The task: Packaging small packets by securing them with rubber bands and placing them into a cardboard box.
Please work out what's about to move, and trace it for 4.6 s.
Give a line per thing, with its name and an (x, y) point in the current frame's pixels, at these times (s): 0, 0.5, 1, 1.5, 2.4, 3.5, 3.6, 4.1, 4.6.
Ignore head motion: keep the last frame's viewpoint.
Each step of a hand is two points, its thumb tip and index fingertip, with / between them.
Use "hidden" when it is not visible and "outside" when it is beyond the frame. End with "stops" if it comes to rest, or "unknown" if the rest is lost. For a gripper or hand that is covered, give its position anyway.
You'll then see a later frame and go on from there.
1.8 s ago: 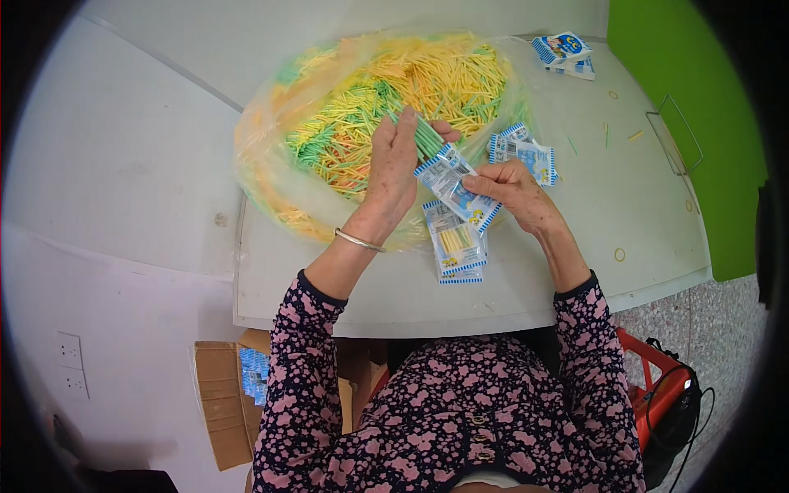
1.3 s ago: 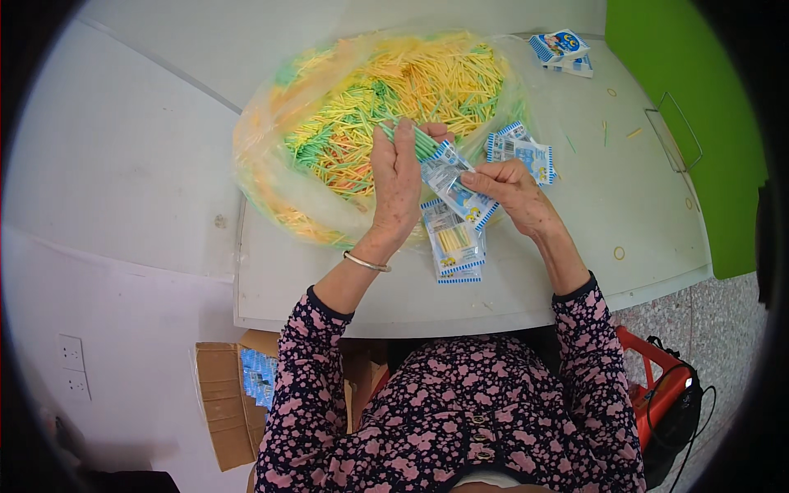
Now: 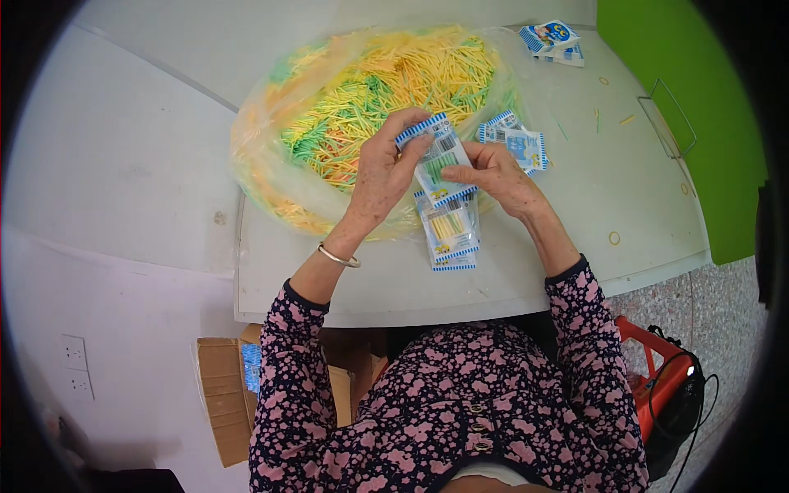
blue-edged packet of green sticks: (438, 159) (445, 176) (504, 121) (469, 151) (458, 188) (441, 222) stops
blue-edged packet of green and yellow sticks: (515, 148) (515, 148) (515, 148) (515, 148) (515, 148) (478, 147) (473, 147) (466, 156) (460, 176)
left hand: (431, 144)/(429, 121) (447, 162)/(444, 135) (415, 188)/(412, 183) (401, 162)/(397, 162) (452, 153)/(460, 121) (465, 138)/(464, 138) (459, 144)/(458, 146) (457, 158)/(457, 156) (449, 166)/(448, 162)
right hand: (446, 170)/(439, 168) (450, 185)/(452, 192) (498, 132)/(489, 124) (472, 163)/(467, 162) (456, 195)/(459, 198) (487, 157)/(492, 138) (481, 158)/(485, 132) (477, 164)/(478, 151) (466, 167)/(469, 162)

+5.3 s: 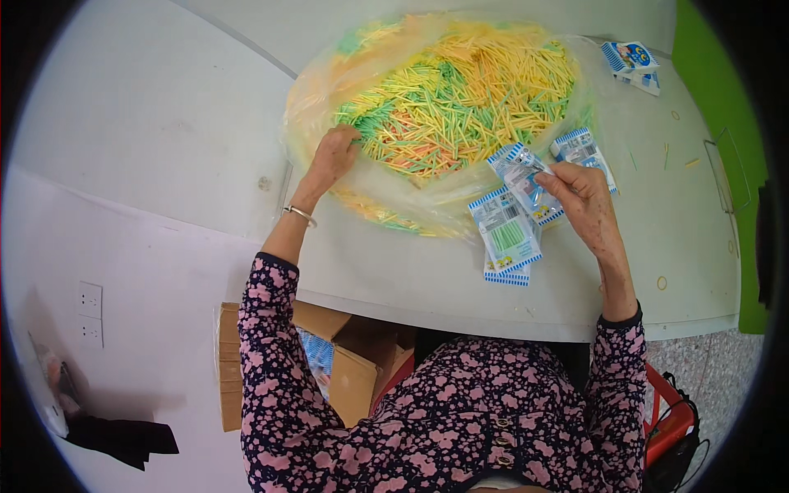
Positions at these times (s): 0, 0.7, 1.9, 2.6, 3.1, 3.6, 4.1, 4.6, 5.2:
blue-edged packet of green and yellow sticks: (526, 182) (522, 187) (526, 173) (466, 100) (476, 74) (423, 88) (450, 109) (473, 151) (472, 157)
bunch of green and yellow sticks: hidden hidden hidden (411, 114) (427, 125) (445, 146) (397, 114) (403, 86) (437, 107)
left hand: (359, 141)/(358, 134) (376, 162)/(365, 149) (381, 153)/(383, 147) (406, 100)/(413, 102) (424, 105)/(432, 107) (453, 125)/(460, 127) (398, 95)/(407, 98) (394, 66)/(413, 72) (446, 107)/(458, 102)
right hand: (541, 180)/(544, 191) (537, 182)/(538, 191) (539, 170)/(541, 186) (469, 98)/(462, 99) (482, 79)/(475, 75) (432, 80)/(426, 89) (463, 101)/(460, 107) (486, 144)/(478, 153) (487, 154)/(478, 162)

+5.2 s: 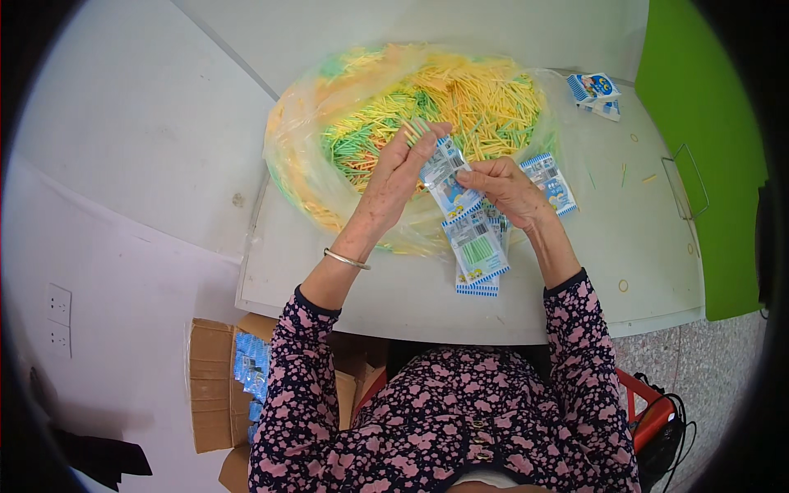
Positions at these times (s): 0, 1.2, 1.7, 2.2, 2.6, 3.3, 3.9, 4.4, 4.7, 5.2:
blue-edged packet of green and yellow sticks: (449, 179) (488, 148) (474, 164) (461, 179) (465, 185) (477, 237) stops
blue-edged packet of yellow sticks: (547, 184) (547, 184) (547, 184) (547, 184) (547, 184) (545, 188) (532, 168) (505, 181) (500, 193) (507, 177)
pale green stick: hidden hidden (391, 144) (422, 109) hidden hidden hidden hidden hidden hidden
left hand: (429, 133)/(438, 129) (401, 176)/(396, 175) (392, 153)/(387, 149) (419, 107)/(410, 85) (451, 155)/(453, 149) (464, 215)/(464, 191) (509, 166)/(501, 157) (484, 162)/(479, 161) (475, 168)/(473, 165) (338, 128)/(345, 121)
right hand: (461, 176)/(452, 184) (487, 165)/(481, 164) (476, 174)/(469, 180) (466, 190)/(465, 202) (463, 200)/(459, 206) (550, 188)/(562, 183) (536, 178)/(544, 159) (510, 174)/(516, 175) (506, 179)/(512, 185) (516, 169)/(513, 177)

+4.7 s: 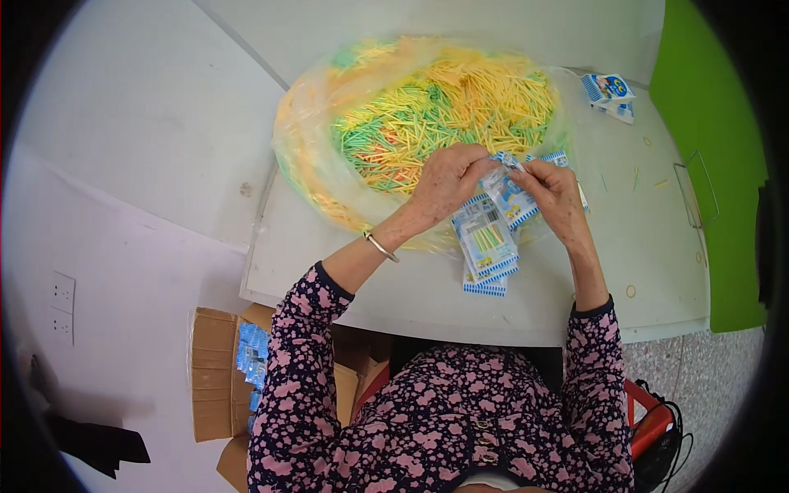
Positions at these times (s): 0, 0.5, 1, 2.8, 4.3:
blue-edged packet of yellow sticks: (509, 190) (516, 174) (515, 175) (499, 189) (485, 163)
left hand: (485, 163)/(482, 160) (345, 120)/(353, 113) (350, 112)/(356, 106) (461, 99)/(465, 109) (480, 144)/(486, 127)
right hand: (516, 176)/(521, 183) (526, 166)/(523, 174) (527, 168)/(524, 177) (505, 181)/(505, 194) (497, 166)/(487, 161)

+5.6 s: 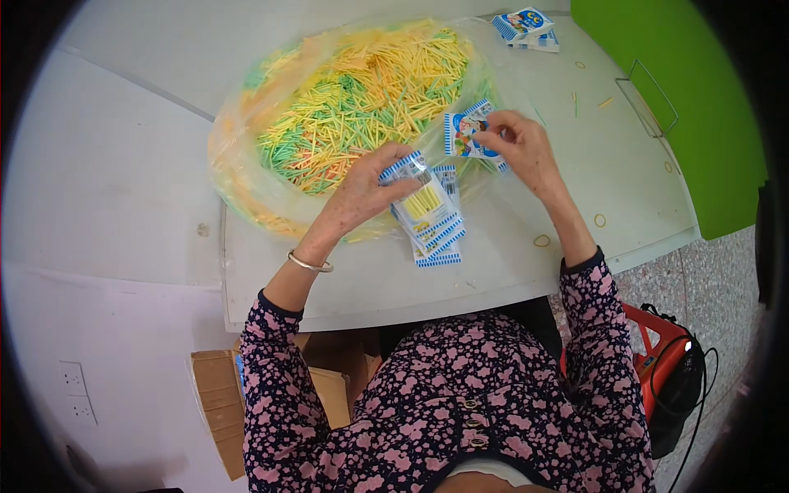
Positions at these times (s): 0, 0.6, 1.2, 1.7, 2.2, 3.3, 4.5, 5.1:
blue-edged packet of yellow sticks: (417, 195) (427, 210) stops
blue-edged packet of mixed-colour sticks: (476, 136) (483, 151) (468, 136) (445, 157) (444, 145) (455, 129) (312, 101) (369, 114)
bunch of mixed-colour sticks: hidden hidden hidden hidden hidden (333, 123) (342, 144) (308, 105)
left hand: (419, 183)/(413, 158) (439, 162)/(432, 139) (464, 146)/(463, 125) (429, 140)/(426, 135) (327, 145)/(320, 121) (332, 136)/(327, 130) (347, 126)/(356, 128) (312, 89)/(334, 95)
right hand: (467, 162)/(468, 145) (483, 168)/(482, 134) (488, 145)/(484, 136) (457, 147)/(469, 146) (461, 134)/(474, 146) (469, 119)/(481, 138) (321, 92)/(316, 100) (382, 105)/(388, 114)

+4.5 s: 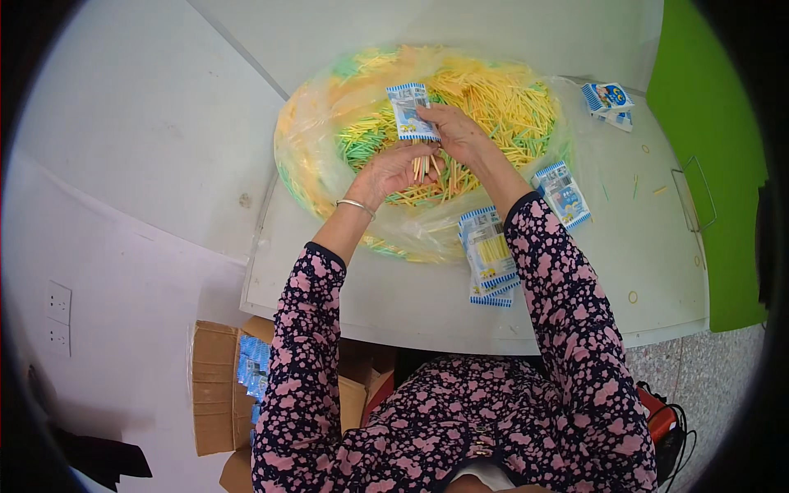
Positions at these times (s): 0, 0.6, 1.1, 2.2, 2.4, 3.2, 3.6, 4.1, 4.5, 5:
blue-edged packet of mixed-colour sticks: (413, 112) (471, 146) (474, 171) (452, 143) (451, 144) (499, 208) (487, 252) (486, 255) (492, 285) hidden
stack of filled blue-edged packets: (491, 261) (491, 261) (491, 261) (491, 261) (491, 261) (491, 261) (491, 261) (490, 259) (494, 273) (493, 277)
bunch of mixed-colour sticks: (423, 161) (406, 114) (429, 111) (426, 117) hidden hidden hidden hidden hidden hidden
left hand: (432, 147)/(439, 150) (414, 100)/(433, 113) (438, 92)/(465, 112) (446, 128)/(437, 110) (450, 149)/(436, 112) (504, 204)/(501, 166) (485, 241)/(483, 207) (485, 277)/(472, 246) (486, 306)/(464, 252) (493, 308)/(463, 234)
right hand: (418, 105)/(409, 111) (477, 139)/(479, 149) (482, 162)/(480, 172) (463, 138)/(455, 145) (464, 136)/(456, 141) (499, 226)/(500, 226) (525, 249)/(536, 242) (502, 257)/(519, 231) (499, 291)/(510, 239) (491, 312)/(495, 253)

